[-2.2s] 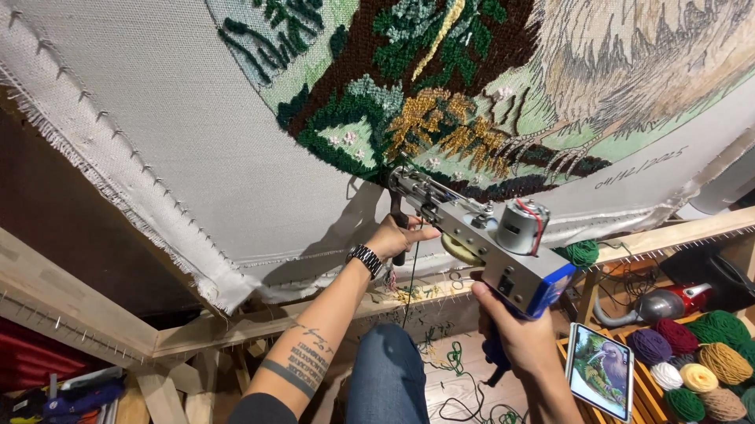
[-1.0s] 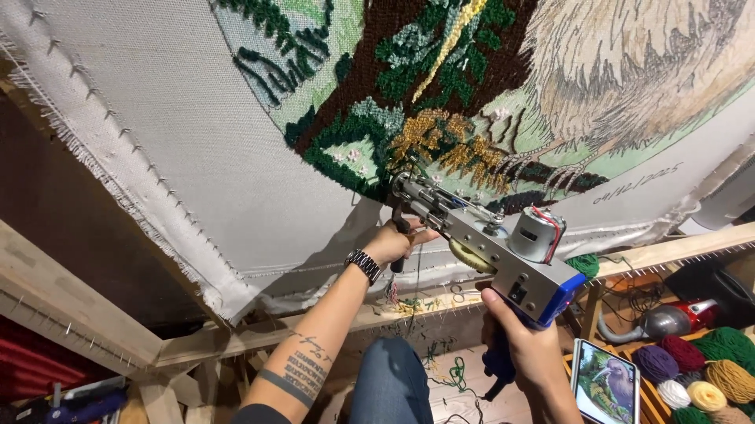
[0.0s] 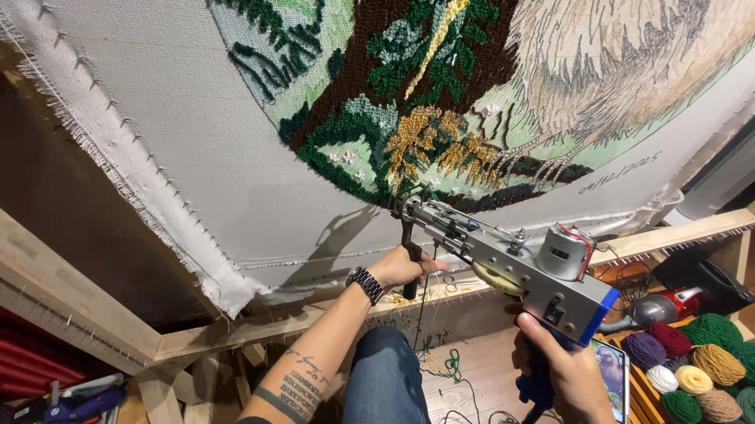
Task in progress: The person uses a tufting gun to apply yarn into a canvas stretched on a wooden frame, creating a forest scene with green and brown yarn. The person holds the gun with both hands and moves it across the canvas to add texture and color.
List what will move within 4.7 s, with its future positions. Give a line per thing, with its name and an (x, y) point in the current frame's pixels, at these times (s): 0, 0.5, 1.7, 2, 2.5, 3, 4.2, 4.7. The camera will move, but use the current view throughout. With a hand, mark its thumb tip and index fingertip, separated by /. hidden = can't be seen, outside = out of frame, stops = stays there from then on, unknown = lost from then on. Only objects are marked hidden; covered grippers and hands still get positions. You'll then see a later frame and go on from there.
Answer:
silver and blue tufting gun: (527, 280) (507, 256) (490, 237) (493, 235) (553, 279) (543, 282) (481, 246) (488, 240)
left hand: (450, 268)/(442, 276) (443, 248)/(417, 258) (431, 215)/(422, 217) (431, 216)/(434, 211) (453, 242)/(464, 247) (452, 260)/(457, 267) (426, 222)/(421, 226) (427, 215)/(423, 215)
right hand: (522, 316)/(512, 318) (495, 294)/(502, 314) (469, 263)/(479, 285) (473, 263)/(482, 289) (544, 314)/(538, 321) (538, 323)/(537, 332) (465, 275)/(477, 302) (469, 268)/(476, 296)

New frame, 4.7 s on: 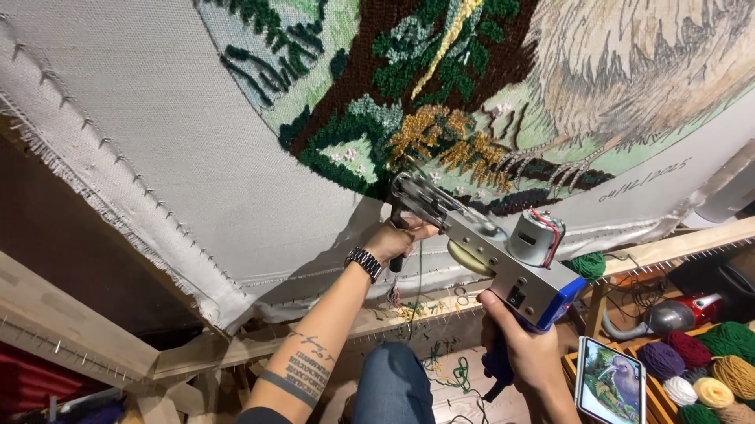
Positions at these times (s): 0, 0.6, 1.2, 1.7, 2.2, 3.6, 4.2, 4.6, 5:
silver and blue tufting gun: (503, 261) (524, 270) (581, 316) (564, 315) (544, 301) (505, 268) (540, 295) (584, 319) (553, 307)
left hand: (435, 231)/(430, 231) (447, 240)/(434, 229) (476, 279)/(464, 286) (462, 273)/(457, 262) (453, 268)/(451, 263) (435, 241)/(432, 237) (445, 265)/(446, 256) (477, 277)/(474, 281) (466, 287)/(452, 295)
right hand: (483, 296)/(492, 329) (507, 307)/(507, 317) (575, 360)/(562, 357) (558, 362)/(559, 366) (541, 348)/(540, 355) (488, 299)/(479, 311) (533, 337)/(528, 348) (580, 364)/(549, 348) (550, 351)/(531, 351)

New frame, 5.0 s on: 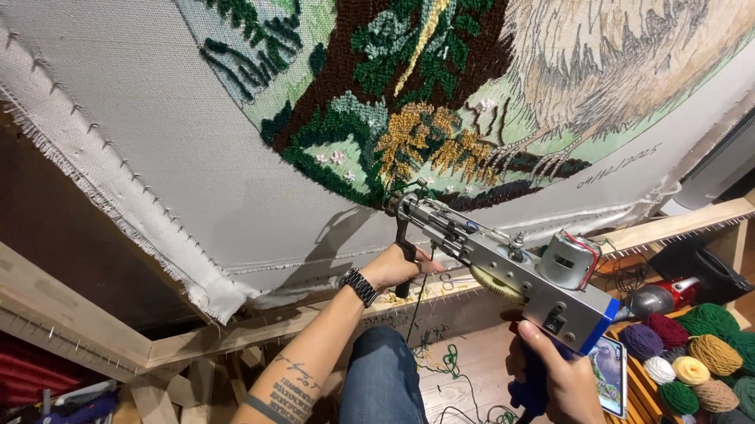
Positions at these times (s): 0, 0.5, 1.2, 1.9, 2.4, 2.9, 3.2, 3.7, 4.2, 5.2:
silver and blue tufting gun: (527, 283) (494, 258) (480, 245) (477, 248) (482, 241) (483, 237) (487, 236) (485, 239) (489, 236) (571, 290)
left hand: (447, 267)/(434, 276) (433, 238)/(411, 244) (409, 223)/(399, 231) (411, 219)/(410, 220) (409, 214)/(397, 225) (408, 209)/(398, 220) (411, 211)/(400, 220) (408, 209)/(395, 218) (410, 204)/(409, 206) (450, 268)/(465, 269)
right hand: (522, 322)/(506, 323) (479, 294)/(483, 308) (464, 271)/(446, 286) (451, 286)/(446, 292) (455, 276)/(443, 276) (458, 276)/(446, 278) (459, 275)/(443, 271) (456, 274)/(445, 278) (457, 273)/(443, 272) (554, 342)/(533, 326)

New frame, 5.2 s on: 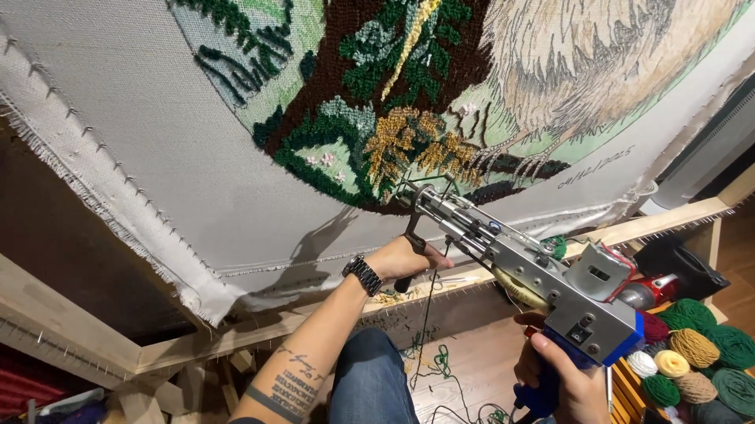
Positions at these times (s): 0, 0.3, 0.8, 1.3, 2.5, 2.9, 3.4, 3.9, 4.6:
silver and blue tufting gun: (550, 283) (526, 280) (505, 272) (491, 263) (460, 231) (491, 253) (530, 272) (507, 261) (461, 240)
left hand: (437, 266)/(451, 266) (430, 271)/(431, 274) (424, 250)/(424, 254) (417, 242)/(419, 247) (403, 206)/(401, 206) (415, 225)/(411, 233) (426, 245)/(435, 253) (415, 256)/(421, 264) (405, 220)/(401, 225)
right hand: (534, 332)/(515, 318) (516, 326)/(506, 321) (492, 318)/(491, 328) (476, 304)/(468, 301) (445, 277)/(442, 294) (478, 295)/(468, 279) (514, 317)/(510, 319) (495, 310)/(495, 321) (442, 287)/(439, 298)

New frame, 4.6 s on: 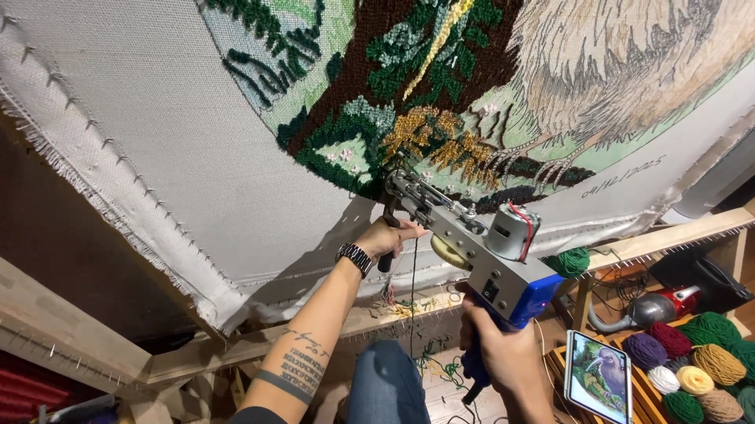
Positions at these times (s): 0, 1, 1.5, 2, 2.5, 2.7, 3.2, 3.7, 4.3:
silver and blue tufting gun: (486, 254) (515, 263) (566, 291) (532, 280) (500, 263) (483, 258) (487, 249) (490, 247) (477, 266)
left hand: (426, 231)/(421, 236) (434, 234)/(425, 226) (462, 258)/(462, 263) (438, 273)/(435, 277) (433, 248)/(423, 246) (423, 231)/(416, 235) (418, 221)/(412, 224) (418, 224)/(410, 227) (422, 224)/(418, 224)
right hand: (469, 306)/(464, 317) (499, 310)/(492, 305) (549, 342)/(548, 338) (519, 330)/(498, 315) (481, 311)/(474, 298) (458, 304)/(461, 318) (463, 290)/(452, 288) (464, 289)/(454, 286) (464, 316)/(483, 323)

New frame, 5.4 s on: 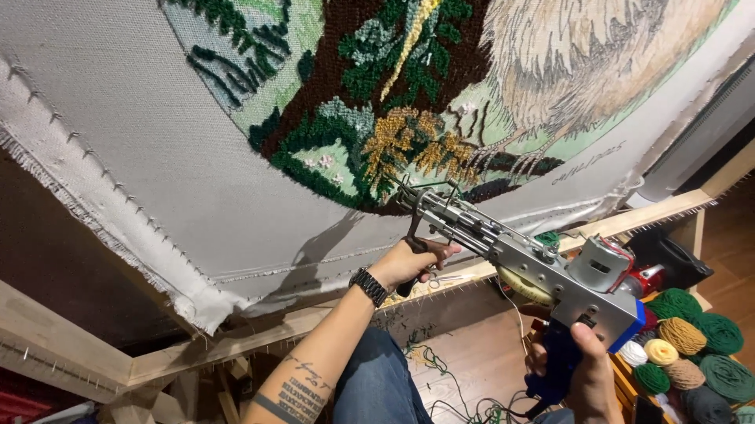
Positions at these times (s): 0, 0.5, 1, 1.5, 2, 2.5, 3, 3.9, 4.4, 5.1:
silver and blue tufting gun: (552, 281) (544, 272) (539, 268) (537, 268) (536, 275) (530, 279) (531, 284) (529, 271) (511, 251) (427, 249)
left hand: (444, 255)/(459, 248) (437, 256)/(452, 251) (440, 257)/(446, 258) (442, 259)/(443, 260) (439, 257)/(440, 249) (428, 264)/(431, 249) (430, 264)/(429, 256) (435, 250)/(432, 246) (422, 234)/(414, 230) (383, 224)/(394, 215)
right hand: (575, 323)/(524, 313) (581, 309)/(527, 310) (560, 309)/(523, 310) (561, 310)/(528, 321) (556, 316)/(533, 340) (556, 323)/(528, 332) (558, 331)/(525, 333) (510, 328)/(518, 322) (490, 304)/(501, 308) (434, 318)/(450, 318)

